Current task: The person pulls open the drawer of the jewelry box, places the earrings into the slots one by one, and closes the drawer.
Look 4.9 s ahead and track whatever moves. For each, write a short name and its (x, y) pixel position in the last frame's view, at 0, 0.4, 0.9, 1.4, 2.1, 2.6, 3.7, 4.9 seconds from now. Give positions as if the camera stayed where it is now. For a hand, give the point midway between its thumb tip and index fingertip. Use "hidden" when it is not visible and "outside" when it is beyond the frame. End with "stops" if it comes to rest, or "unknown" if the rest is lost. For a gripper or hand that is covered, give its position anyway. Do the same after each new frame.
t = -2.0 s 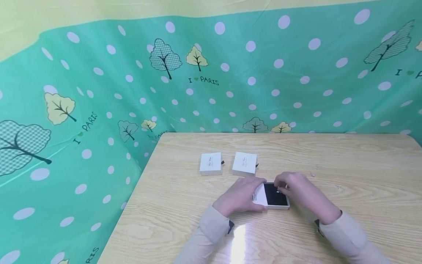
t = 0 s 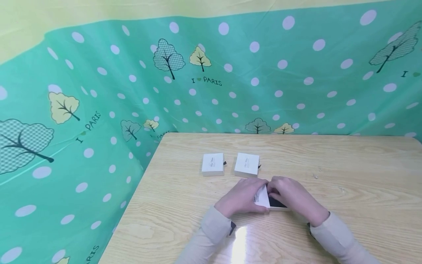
left hand: (268, 198) (268, 197) (268, 197) (267, 196) (267, 197) (267, 197) (268, 197) (252, 198)
right hand: (267, 197) (272, 193) (285, 192) (284, 193) (276, 191) (271, 193) (263, 193) (264, 193)

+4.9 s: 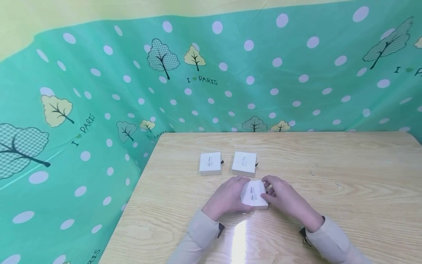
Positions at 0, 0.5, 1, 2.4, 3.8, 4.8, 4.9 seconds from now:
white jewelry box with drawer: (255, 194) (261, 192) (269, 186) (283, 173) (281, 168) stops
left hand: (250, 196) (256, 192) (264, 187) (278, 174) (277, 169) (249, 163) (247, 164)
right hand: (260, 191) (267, 188) (276, 182) (288, 169) (283, 164) (258, 165) (256, 165)

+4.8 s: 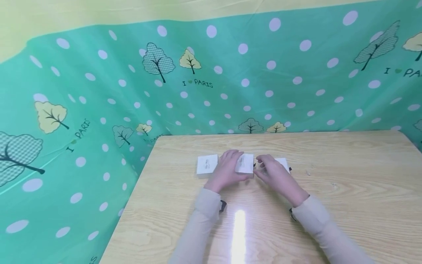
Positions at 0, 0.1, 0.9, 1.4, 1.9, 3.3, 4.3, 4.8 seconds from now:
white jewelry box with drawer: (244, 164) (244, 164) (244, 165) (244, 167) (242, 168) (257, 188) (263, 197) (264, 199)
left hand: (245, 165) (244, 165) (239, 166) (239, 167) (237, 171) (253, 191) (259, 201) (260, 201)
right hand: (255, 166) (253, 166) (249, 170) (248, 171) (248, 174) (266, 196) (271, 204) (272, 197)

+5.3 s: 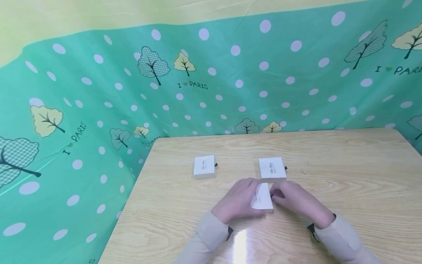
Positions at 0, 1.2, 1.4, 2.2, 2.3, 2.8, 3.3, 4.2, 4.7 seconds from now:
right hand: (269, 199) (270, 199) (270, 200) (284, 200) (287, 200) (291, 200) (290, 198) (306, 176) (304, 175)

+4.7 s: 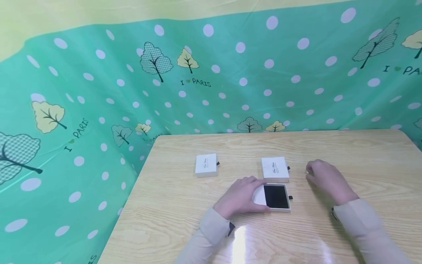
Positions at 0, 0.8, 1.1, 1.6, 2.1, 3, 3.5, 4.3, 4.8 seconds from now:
right hand: (307, 175) (306, 176) (307, 176) (308, 174) (304, 172) (285, 185) (277, 193) (274, 197) (278, 197)

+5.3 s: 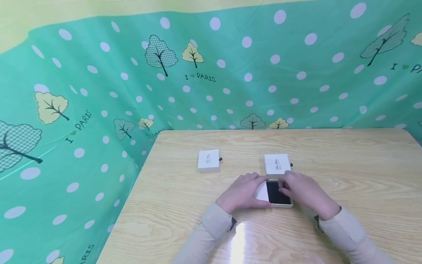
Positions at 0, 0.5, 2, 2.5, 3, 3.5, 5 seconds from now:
right hand: (280, 192) (281, 191) (281, 191) (281, 192) (282, 191) (280, 188) (313, 162)

